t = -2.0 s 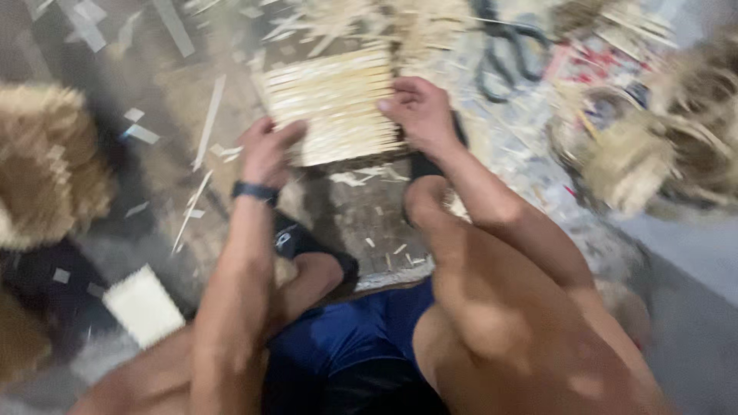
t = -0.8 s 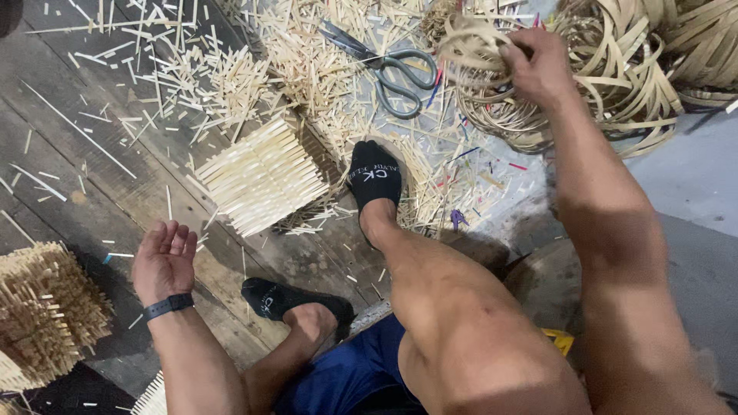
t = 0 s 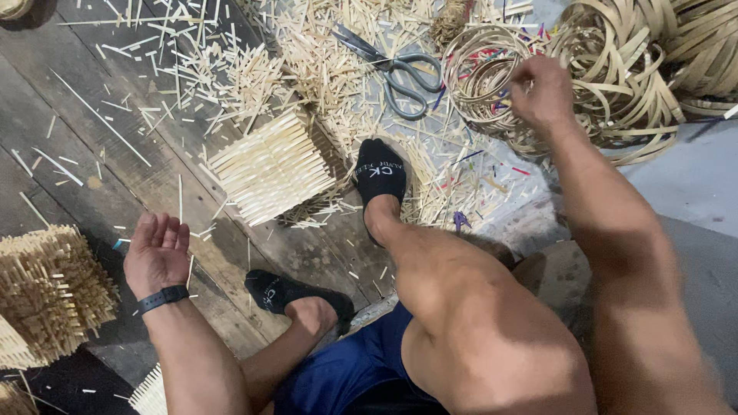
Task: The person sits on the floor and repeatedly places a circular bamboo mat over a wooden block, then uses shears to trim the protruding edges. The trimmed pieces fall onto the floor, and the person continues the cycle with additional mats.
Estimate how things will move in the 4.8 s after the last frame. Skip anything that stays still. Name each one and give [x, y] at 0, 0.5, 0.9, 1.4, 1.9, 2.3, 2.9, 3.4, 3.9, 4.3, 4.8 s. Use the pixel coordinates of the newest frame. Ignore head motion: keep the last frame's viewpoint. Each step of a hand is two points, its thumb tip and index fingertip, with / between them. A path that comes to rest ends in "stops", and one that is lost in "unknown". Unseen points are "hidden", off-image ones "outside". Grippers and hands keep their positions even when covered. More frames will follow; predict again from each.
thin bamboo hoop: [490, 69] [485, 65] [318, 158] [278, 222] [178, 163] [228, 179] [258, 154] [277, 150] stops
left hand: [147, 219]/[150, 217] [151, 181]/[136, 174] [260, 118]/[267, 91] [151, 126]/[231, 169] [100, 159]/[157, 147] [170, 140]/[189, 164] [214, 154]/[214, 150] [246, 166]/[240, 162] [250, 162]/[240, 160] [253, 160]/[242, 158] [258, 116]/[257, 114]
right hand: [513, 86]/[515, 77] [505, 40]/[513, 34] [278, 168]/[280, 122] [241, 176]/[226, 177] [198, 90]/[202, 90] [237, 99]/[276, 131] [288, 117]/[293, 114] [307, 128]/[310, 118] [307, 125]/[310, 118] [304, 124]/[308, 118] [300, 125]/[304, 122]

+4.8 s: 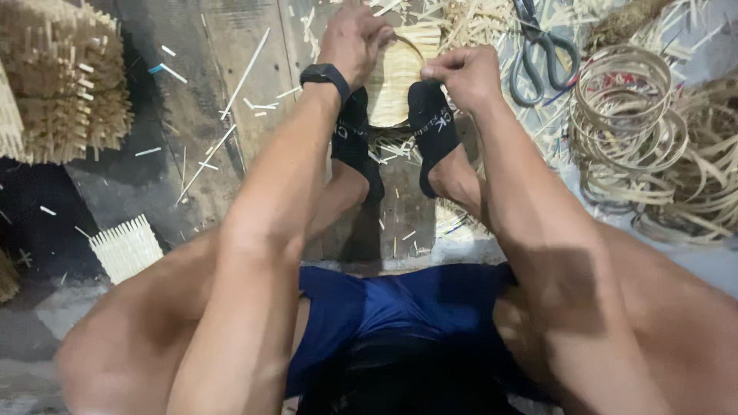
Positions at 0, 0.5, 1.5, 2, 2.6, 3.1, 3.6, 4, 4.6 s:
thin bamboo hoop: [390, 78] [393, 81] [389, 85] [377, 83] [381, 73] [385, 64] [387, 60] [386, 66] [395, 66]
large metal shears: [536, 44] [536, 44] [536, 44] [536, 44] [536, 44] [529, 37] [479, 77] [461, 61] [457, 49]
round wooden disc: hidden hidden hidden hidden [409, 33] [385, 64] [387, 61] [388, 66] [395, 66]
speckled gray block: hidden hidden hidden hidden [392, 5] [381, 63] [387, 69] [393, 71] [397, 71]
wide bamboo hoop: hidden hidden hidden hidden hidden hidden [562, 70] [558, 64] [562, 40]
left hand: [391, 27]/[389, 24] [395, 31]/[393, 32] [391, 32]/[388, 33] [352, 55]/[349, 54] [390, 58]/[399, 54] [408, 78]/[390, 31] [408, 98]/[399, 37] [403, 97]/[381, 42] [411, 89]/[383, 41]
right hand: [423, 61]/[427, 60] [384, 117]/[380, 138] [416, 40]/[425, 57] [354, 28]/[377, 42] [658, 49]/[681, 24] [521, 79]/[545, 45] [474, 103]/[505, 81] [484, 75]/[499, 63] [470, 74]/[493, 47]

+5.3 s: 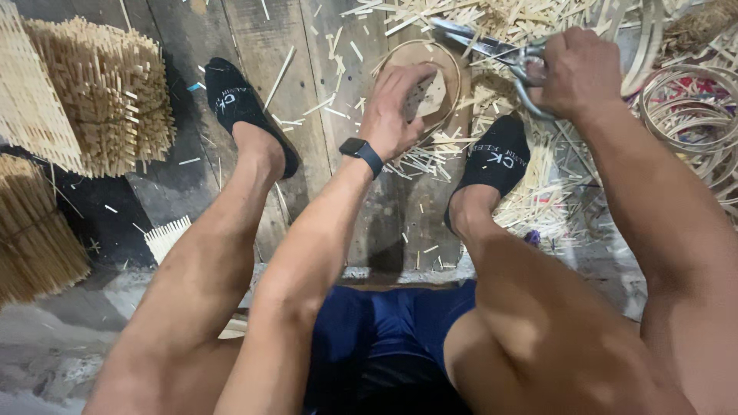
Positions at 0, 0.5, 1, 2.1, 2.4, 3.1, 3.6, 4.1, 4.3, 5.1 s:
thin bamboo hoop: [417, 85] [413, 78] [404, 78] [416, 79] [416, 78] [414, 83] [417, 91] [427, 100] [430, 107] [429, 101]
large metal shears: [510, 58] [508, 59] [507, 62] [486, 63] [489, 66] [496, 67] [504, 59] [529, 60] [532, 46] [532, 46]
round wooden disc: [417, 85] [413, 78] [405, 78] [416, 80] [416, 79] [415, 83] [418, 92] [429, 101] stops
speckled gray block: [423, 92] [415, 88] [404, 81] [414, 84] [414, 85] [417, 90] [418, 98] [423, 105] [433, 117] [429, 89]
wide bamboo hoop: [632, 40] [600, 32] [599, 40] [597, 48] stops
left hand: [416, 117]/[430, 70] [433, 117]/[419, 60] [422, 106]/[409, 52] [437, 103]/[420, 61] [439, 105]/[423, 63] [421, 124]/[435, 83] [418, 134]/[436, 94] [398, 66]/[391, 57] [415, 79]/[410, 72] [393, 106]/[403, 103]
right hand: [530, 72]/[560, 59] [518, 89]/[555, 54] [526, 91]/[557, 60] [523, 82]/[536, 61] [534, 84]/[541, 71] [530, 80]/[546, 64] [531, 78]/[541, 67] [523, 102]/[550, 69] [474, 97]/[480, 85] [467, 114]/[463, 117]

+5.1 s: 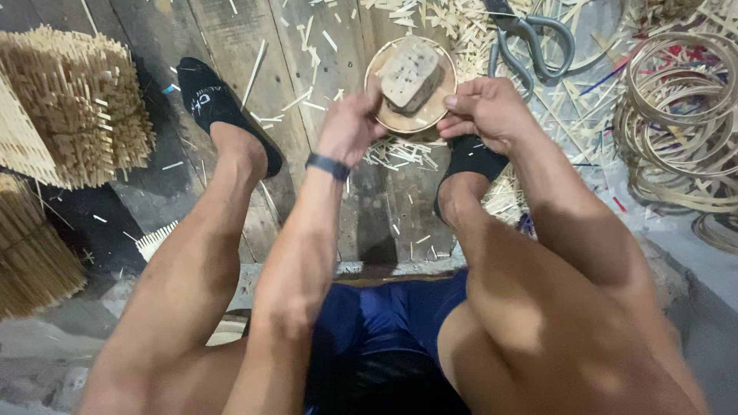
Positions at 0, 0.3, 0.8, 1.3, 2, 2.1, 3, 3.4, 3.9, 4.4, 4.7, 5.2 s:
square woven bamboo mat: [23, 129] [23, 129] [23, 129] [23, 129] [23, 129] [23, 129] [293, 77] [361, 63] [370, 68] [370, 76] stops
thin bamboo hoop: [411, 85] [408, 87] [402, 72] [401, 65] hidden hidden hidden hidden hidden hidden hidden hidden
round wooden disc: [411, 89] [408, 88] [404, 72] [407, 76] [407, 52] [403, 52] [379, 53] hidden hidden hidden hidden hidden
speckled gray block: [409, 73] [406, 85] [418, 88] [414, 86] [431, 74] [430, 71] [433, 55] hidden hidden hidden hidden hidden
left hand: [374, 93]/[385, 90] [386, 112]/[392, 108] [374, 81]/[380, 61] [377, 42]/[379, 70] [377, 23]/[389, 43] [376, 31]/[384, 42] unknown
right hand: [450, 96]/[447, 100] [440, 98]/[447, 102] [398, 121]/[430, 64] [407, 105]/[430, 81] [445, 79]/[426, 47] [444, 66]/[422, 42] [453, 49]/[438, 62] [427, 62]/[433, 51] [423, 73]/[432, 66] [564, 32]/[576, 18] [634, 45]/[671, 24] [643, 155]/[653, 157]

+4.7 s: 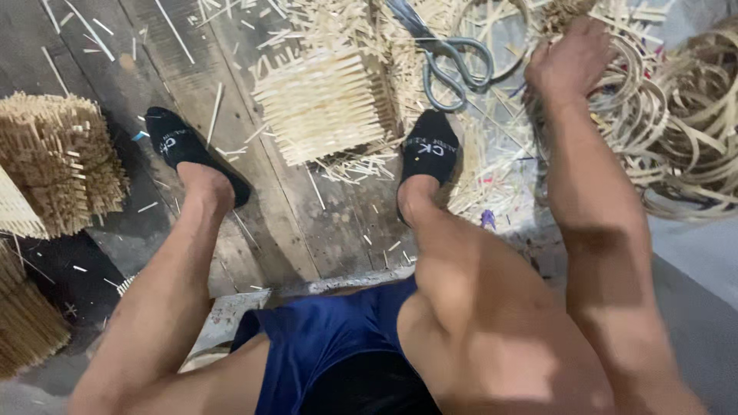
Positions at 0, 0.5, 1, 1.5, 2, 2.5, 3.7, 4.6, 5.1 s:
thin bamboo hoop: hidden [608, 111] [558, 121] [487, 134] [376, 155] [341, 204] [304, 93] [311, 93] [312, 92]
left hand: [236, 171]/[196, 154] [225, 162]/[188, 145] [225, 163]/[195, 146] [290, 162]/[285, 120] [338, 82]/[361, 73] [270, 61]/[337, 128] [260, 60]/[266, 62] [286, 88]/[278, 87] [288, 89]/[279, 80]
right hand: [544, 49]/[569, 29] [574, 141]/[583, 141] [582, 353]/[545, 284] [598, 13]/[600, 20] [383, 104]/[378, 65] [342, 136]/[324, 123] [358, 64]/[364, 55] stops

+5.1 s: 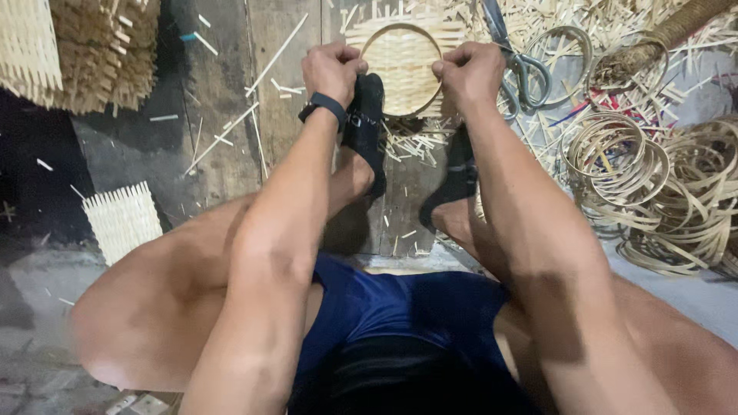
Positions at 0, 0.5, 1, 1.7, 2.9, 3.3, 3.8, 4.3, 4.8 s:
large metal shears: [512, 60] [512, 60] [512, 60] [512, 60] [512, 60] [512, 60] [512, 60] [507, 66] [553, 85]
speckled gray block: hidden hidden hidden hidden hidden [408, 68] [396, 83] [398, 67] [401, 75]
wide bamboo hoop: [557, 67] [557, 67] [557, 67] [557, 67] [557, 67] [557, 67] [647, 102] [642, 107] hidden
narrow bamboo hoop: [628, 71] [628, 71] [628, 71] [628, 71] [628, 71] [628, 71] [643, 117] hidden hidden
left hand: [362, 61]/[357, 49] [400, 29]/[399, 12] [411, 32]/[409, 20] [410, 34]/[406, 33] [406, 52]/[397, 14] [393, 120]/[409, 105] [408, 95]/[415, 64] [404, 100]/[422, 61] [400, 106]/[410, 53]
right hand: [436, 61]/[446, 57] [423, 80]/[429, 90] [394, 113]/[391, 126] [432, 60]/[436, 66] unknown

